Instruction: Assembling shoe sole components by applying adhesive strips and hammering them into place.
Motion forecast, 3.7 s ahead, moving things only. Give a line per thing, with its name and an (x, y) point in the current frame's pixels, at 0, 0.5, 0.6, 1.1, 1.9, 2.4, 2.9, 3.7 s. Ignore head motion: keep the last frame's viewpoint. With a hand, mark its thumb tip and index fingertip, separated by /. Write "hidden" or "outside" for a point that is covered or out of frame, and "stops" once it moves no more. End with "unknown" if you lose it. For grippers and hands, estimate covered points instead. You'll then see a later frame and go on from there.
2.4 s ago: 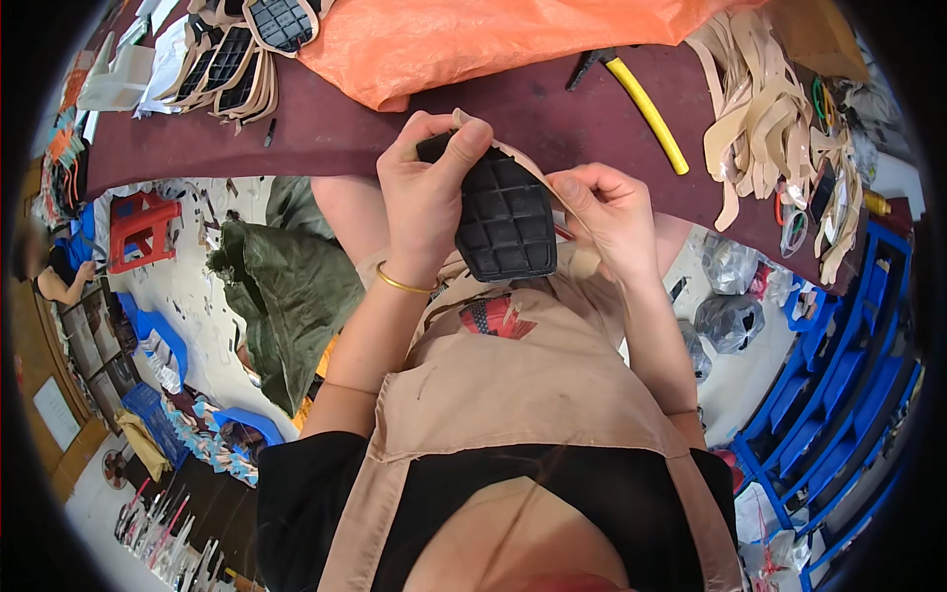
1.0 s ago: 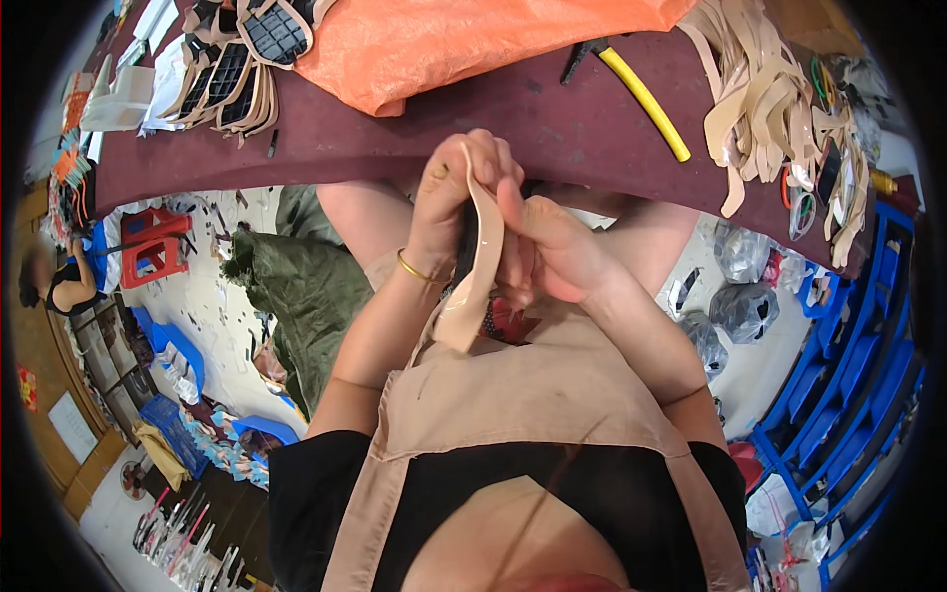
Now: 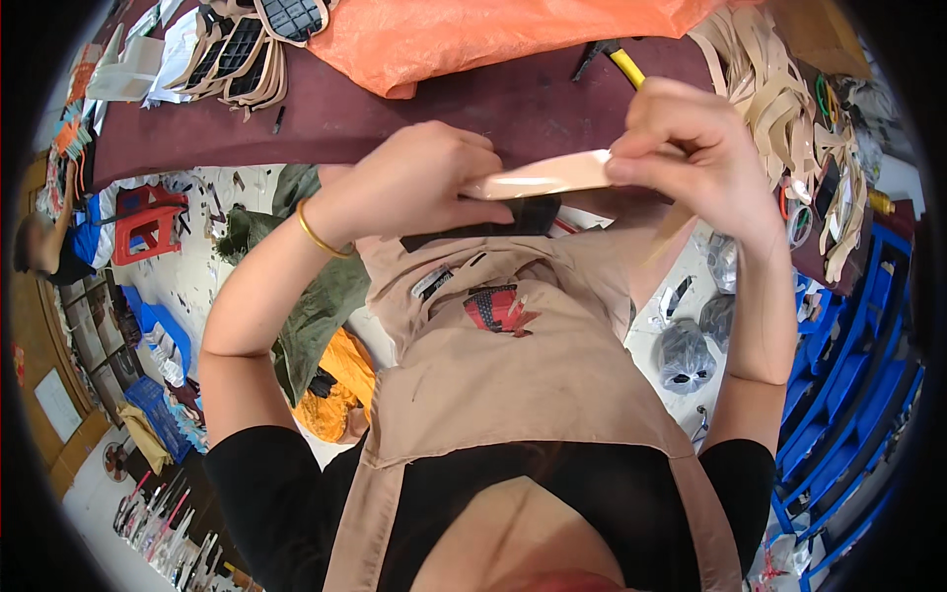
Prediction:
black gridded shoe sole: (496, 219) (464, 213) (460, 216) (476, 187) (483, 184) (509, 180) (483, 170) (462, 139)
beige adhesive strip: (555, 173) (542, 168) (537, 171) (495, 128) (507, 126) (499, 105) (458, 87) (425, 59)
left hand: (499, 213)/(469, 187) (475, 207)/(439, 183) (468, 211)/(435, 185) (471, 173)/(440, 185) (471, 159)/(457, 176) (468, 159)/(499, 123) (409, 134)/(510, 93) (423, 111)/(482, 77)
right hand: (618, 168)/(624, 157) (624, 170)/(628, 158) (619, 171)/(623, 162) (560, 168)/(567, 162) (570, 159)/(575, 152) (563, 119)/(550, 132) (543, 148)/(522, 144) (550, 193)/(527, 202)

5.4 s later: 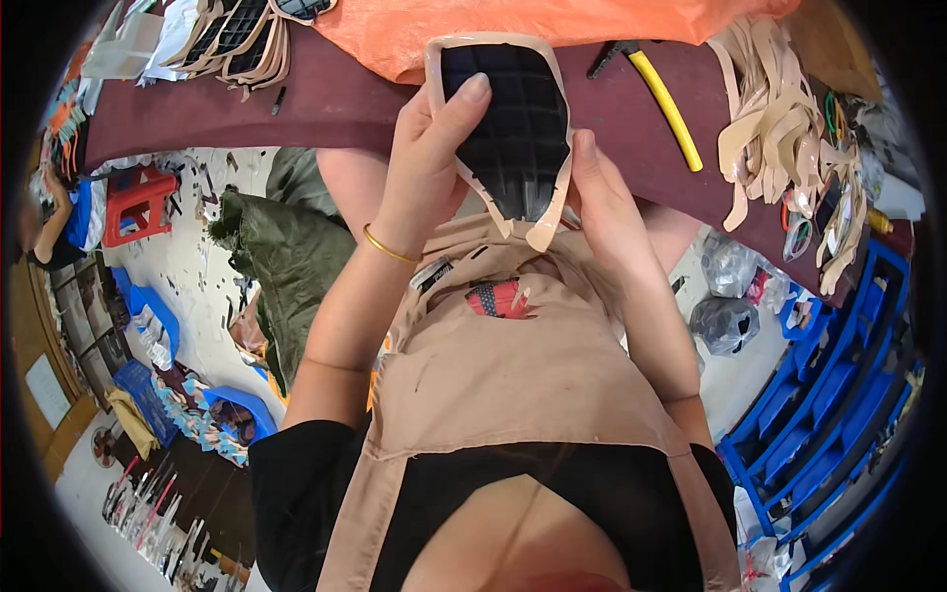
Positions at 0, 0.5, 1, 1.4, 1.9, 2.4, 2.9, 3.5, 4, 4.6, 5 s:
black gridded shoe sole: (507, 126) (527, 146) (536, 149) (538, 173) (549, 185) (547, 158) (544, 153) (544, 160) (539, 156) (556, 121) (561, 114)
beige adhesive strip: (488, 38) (521, 59) (544, 71) (549, 102) (561, 112) (555, 112) (554, 109) (562, 110) (513, 143) (574, 81) (576, 80)
yellow-handled hammer: (657, 92) (657, 92) (657, 92) (657, 92) (657, 92) (661, 89) (650, 111) (558, 147) (565, 137) (563, 161) (551, 162)
left hand: (481, 84)/(510, 68) (512, 103)/(521, 90) (508, 89)/(521, 102) (529, 111)/(526, 135) (551, 122)/(539, 105) (520, 162)/(533, 166) (517, 163)/(529, 163) (517, 161)/(529, 162) (506, 179)/(517, 181) (508, 159)/(516, 162) (510, 156)/(518, 157)
right hand: (580, 134)/(531, 167) (584, 133)/(555, 154) (570, 125)/(566, 139) (580, 120)/(566, 146) (579, 129)/(574, 144) (643, 82)/(661, 71) (641, 134)/(641, 110) (577, 149)/(564, 123) (580, 140)/(567, 113) (587, 166)/(569, 129) (574, 178)/(544, 143)

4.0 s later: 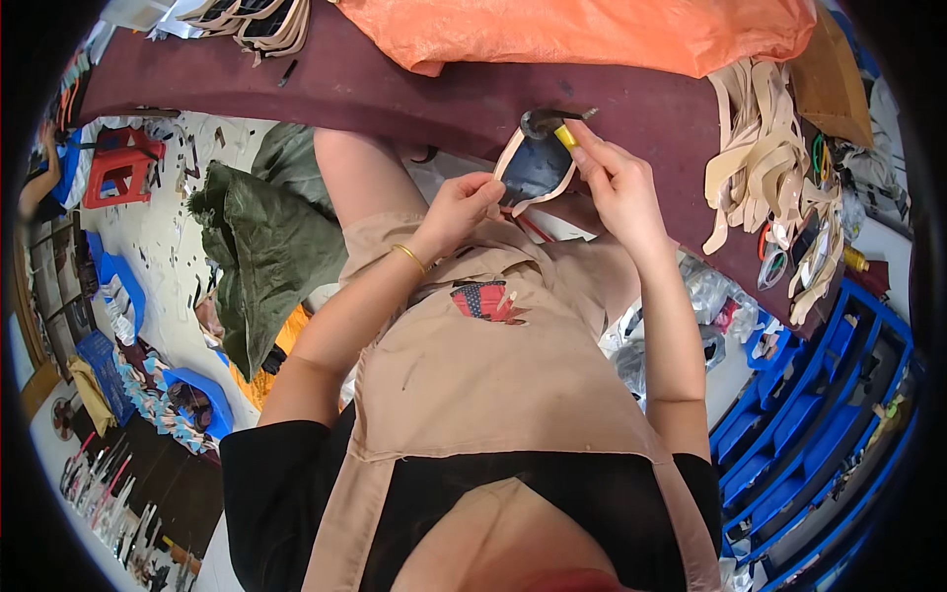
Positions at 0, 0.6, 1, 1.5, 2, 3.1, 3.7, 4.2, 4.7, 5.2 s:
black gridded shoe sole: (536, 164) (556, 133) (562, 127) (521, 114) (521, 109) (531, 196) (525, 234) (539, 158) (544, 134) (547, 140)
beige adhesive strip: (512, 148) (579, 98) (582, 97) (524, 69) (526, 64) (538, 270) (511, 301) (514, 204) (515, 149) (514, 160)
yellow-handled hammer: (571, 145) (573, 165) (556, 166) (581, 177) (578, 178) (682, 134) (682, 134) (675, 125) (616, 120) (615, 173)
left hand: (501, 182)/(510, 186) (505, 163)/(512, 168) (507, 160)/(514, 163) (493, 158)/(501, 162) (490, 153)/(497, 155) (497, 114)/(510, 120) (529, 143)/(527, 149) (527, 171)/(535, 173) (536, 130)/(533, 137) (537, 140)/(531, 134)
right hand: (582, 152)/(572, 125) (588, 175)/(578, 138) (571, 187)/(547, 149) (587, 187)/(590, 168) (589, 193)/(586, 174) (552, 156)/(544, 158) (565, 147)/(551, 164) (657, 104)/(681, 104) (621, 128)/(621, 111) (618, 185)/(623, 162)

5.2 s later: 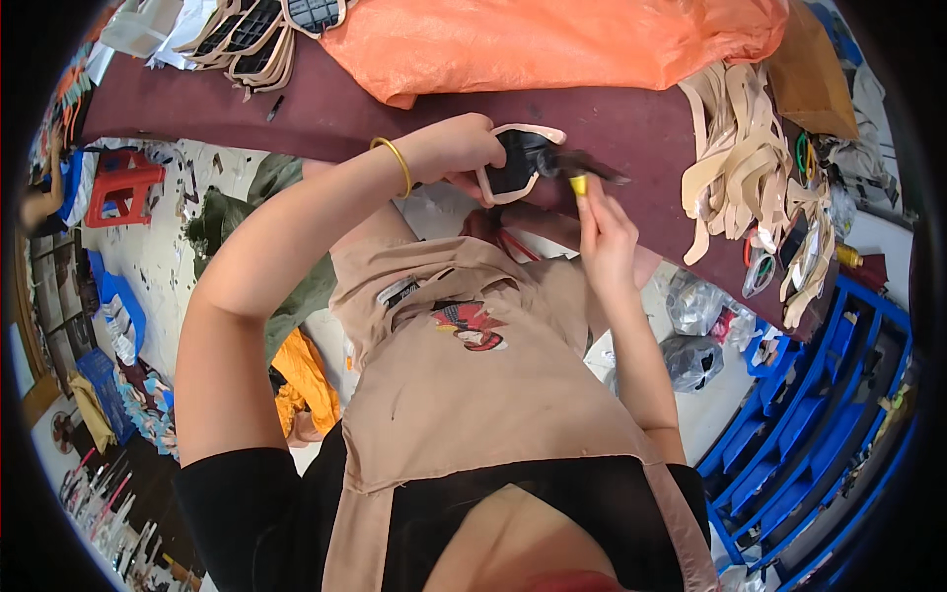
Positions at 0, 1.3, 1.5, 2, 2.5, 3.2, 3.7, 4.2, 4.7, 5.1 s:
black gridded shoe sole: (515, 161) (498, 136) (493, 142) (515, 173) (513, 182) (510, 195) (359, 0) stops
beige adhesive strip: (485, 184) (494, 160) (498, 161) (525, 169) (509, 181) (513, 201) (340, 40) stops
yellow-handled hammer: (580, 188) (643, 155) stops
left hand: (503, 162)/(499, 157) (475, 156)/(504, 153) (474, 164)/(501, 157) (528, 239)/(506, 141) (539, 247)/(507, 123) (515, 185)/(510, 142) outside outside outside outside
right hand: (586, 200)/(589, 177) (485, 181)/(536, 112) (482, 177)/(511, 111) (533, 155)/(512, 133) (518, 206)/(508, 160) (527, 198)/(518, 164) (538, 121)/(542, 104) (542, 123)/(540, 114) (540, 119)/(538, 112) (533, 113)/(532, 106)

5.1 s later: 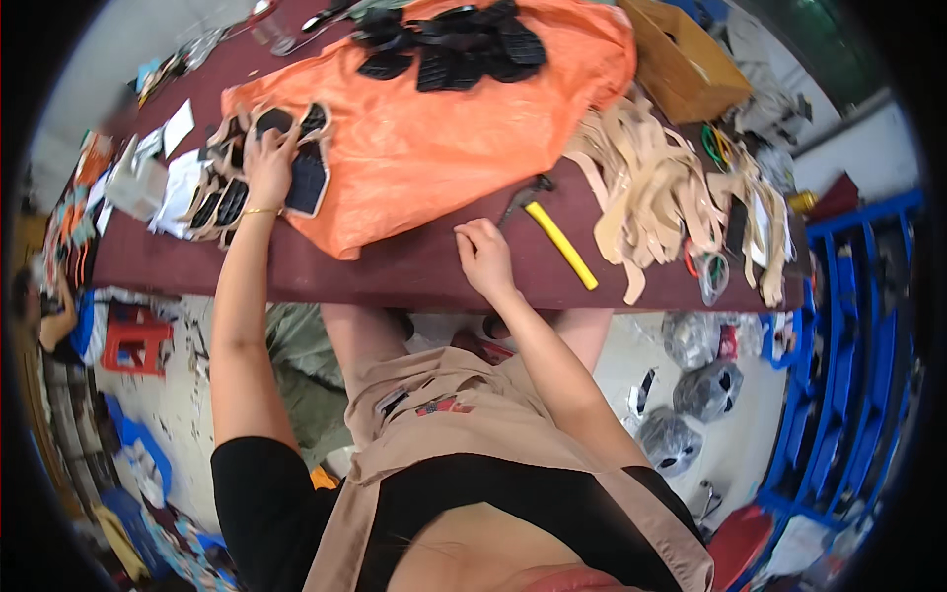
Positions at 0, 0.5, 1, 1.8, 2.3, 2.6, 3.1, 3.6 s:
beige adhesive strip: hidden (645, 201) (531, 254) (623, 250) (468, 289) (453, 361) (506, 328) (504, 327)
black gridded shoe sole: hidden hidden hidden (450, 44) (463, 212) (505, 260) (507, 278) (503, 280)
left hand: (291, 149)/(296, 125) (442, 218)/(444, 211) (527, 181)/(543, 175) (449, 56)/(440, 48) (432, 220)/(466, 213) (453, 221)/(510, 231) (487, 265)/(515, 260) (485, 269)/(509, 262)
right hand: (462, 235)/(460, 229) (641, 199)/(652, 199) (542, 305)/(540, 303) (620, 238)/(623, 228) (474, 312)/(462, 245) (442, 369)/(448, 350) (522, 328)/(541, 327) (526, 320)/(539, 321)

